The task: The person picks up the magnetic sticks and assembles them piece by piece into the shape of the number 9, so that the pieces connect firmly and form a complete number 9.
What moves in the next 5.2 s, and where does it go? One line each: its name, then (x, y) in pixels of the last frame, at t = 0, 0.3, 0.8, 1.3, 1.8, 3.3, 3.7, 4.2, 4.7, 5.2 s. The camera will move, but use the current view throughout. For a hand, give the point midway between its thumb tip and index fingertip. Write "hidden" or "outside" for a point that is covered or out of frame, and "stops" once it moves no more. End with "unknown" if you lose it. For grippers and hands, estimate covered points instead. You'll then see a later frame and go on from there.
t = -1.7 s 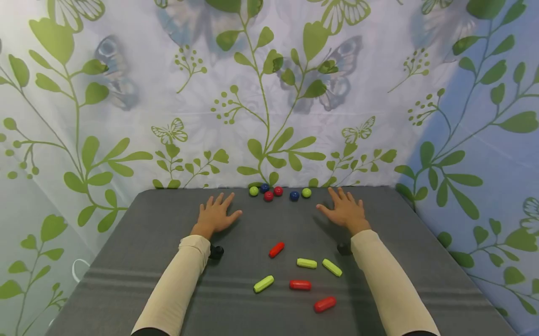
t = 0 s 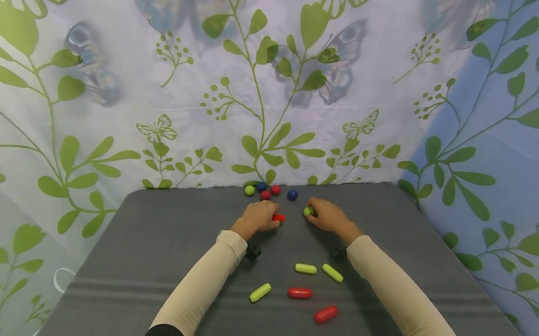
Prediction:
lime green magnetic ball: (308, 212) (302, 215) (297, 216) (297, 215) (296, 215) hidden hidden hidden hidden hidden
red magnetic ball: (265, 195) (265, 195) (265, 195) (265, 195) (265, 195) (262, 205) (264, 213) stops
left hand: (280, 221) (283, 217) (288, 218) (287, 218) (281, 218) (267, 205) (269, 215) (272, 216) (273, 215) (270, 210)
right hand: (312, 214) (305, 217) (299, 218) (299, 218) (297, 217) (286, 216) (285, 215) (285, 217) (285, 216) (279, 214)

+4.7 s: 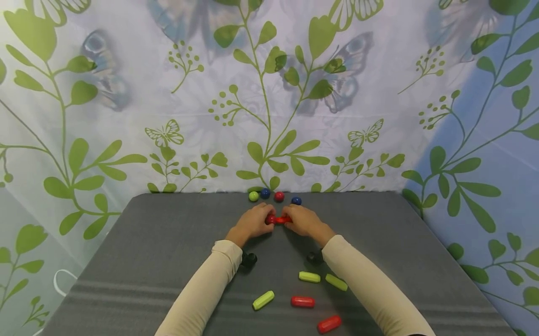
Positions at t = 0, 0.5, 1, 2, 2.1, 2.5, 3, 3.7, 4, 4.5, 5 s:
lime green magnetic stick: (264, 300) (264, 300) (264, 300) (264, 300) (264, 300) (264, 300) (266, 290) (269, 234) stops
left hand: (276, 222) (274, 217) (253, 198) (261, 212) (260, 218) (269, 273) (270, 290) (271, 237) (274, 235) (275, 231) (275, 230)
right hand: (288, 223) (283, 221) (274, 221) (275, 220) (275, 220) (275, 219) (276, 220) (280, 219) stops

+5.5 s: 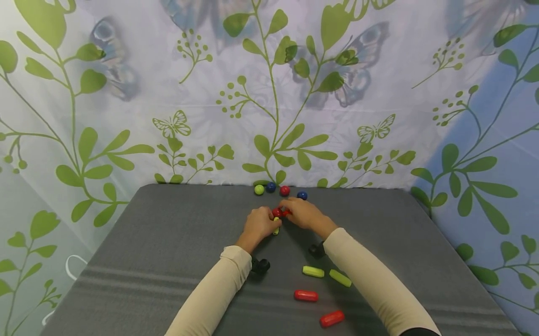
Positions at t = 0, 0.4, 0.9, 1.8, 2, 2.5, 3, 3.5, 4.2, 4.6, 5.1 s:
lime green magnetic ball: (259, 189) (259, 189) (259, 189) (259, 198) (258, 208) (268, 232) (272, 237) (274, 236) stops
left hand: (279, 222) (260, 210) (260, 193) (265, 200) (265, 209) (275, 234) (279, 240) stops
right hand: (286, 213) (283, 212) (278, 215) (278, 215) (278, 214) (279, 214) (279, 213) (279, 213) (284, 213) (299, 232) (311, 266)

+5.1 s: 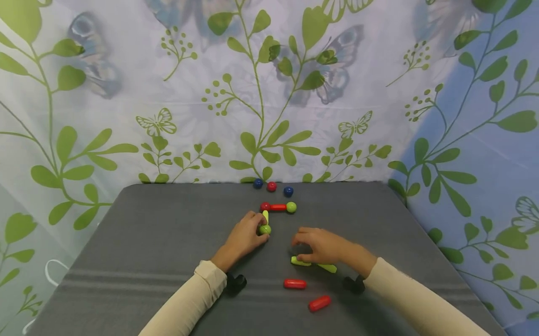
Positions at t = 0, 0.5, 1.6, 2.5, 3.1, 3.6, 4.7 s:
lime green magnetic stick: (301, 261) (300, 259) (279, 228) stops
left hand: (271, 232) (271, 231) (271, 231) (271, 231) (272, 231) (275, 218) (287, 208)
right hand: (299, 255) (303, 263) (283, 230) (282, 232) (283, 232) (305, 244) (326, 265)

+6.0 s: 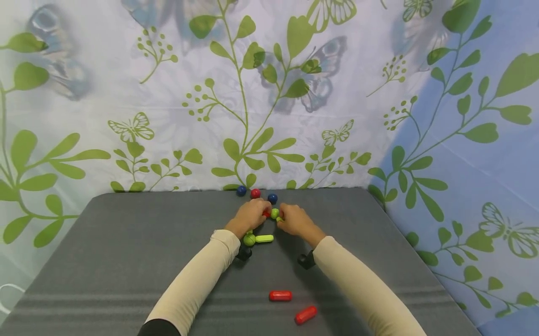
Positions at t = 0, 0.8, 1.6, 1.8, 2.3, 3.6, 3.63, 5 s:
blue magnetic ball: (272, 199) (272, 199) (272, 198) (272, 197) (272, 197) (287, 239) (286, 239) (280, 239)
left hand: (271, 216) (271, 216) (274, 226) (274, 237) (270, 243) (269, 241) (269, 241) (274, 242)
right hand: (284, 221) (280, 223) (276, 200) (274, 197) (275, 199) (288, 242) (288, 242) (282, 227)

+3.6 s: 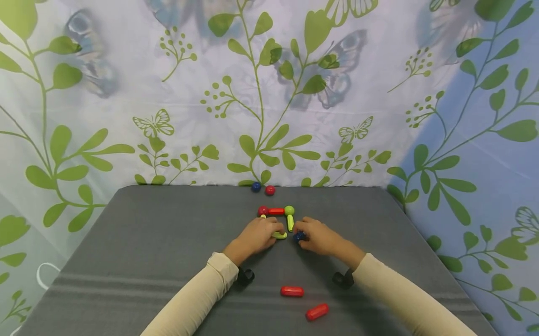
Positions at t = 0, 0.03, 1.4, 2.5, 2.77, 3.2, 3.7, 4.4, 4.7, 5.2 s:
red magnetic stick: (292, 291) (292, 291) (292, 291) (292, 291) (292, 291) (292, 291) (292, 291) (290, 297) (293, 296) (295, 259)
right hand: (302, 240) (301, 240) (296, 225) (294, 226) (295, 226) (294, 226) (294, 250) (291, 298) (294, 299) (299, 263)

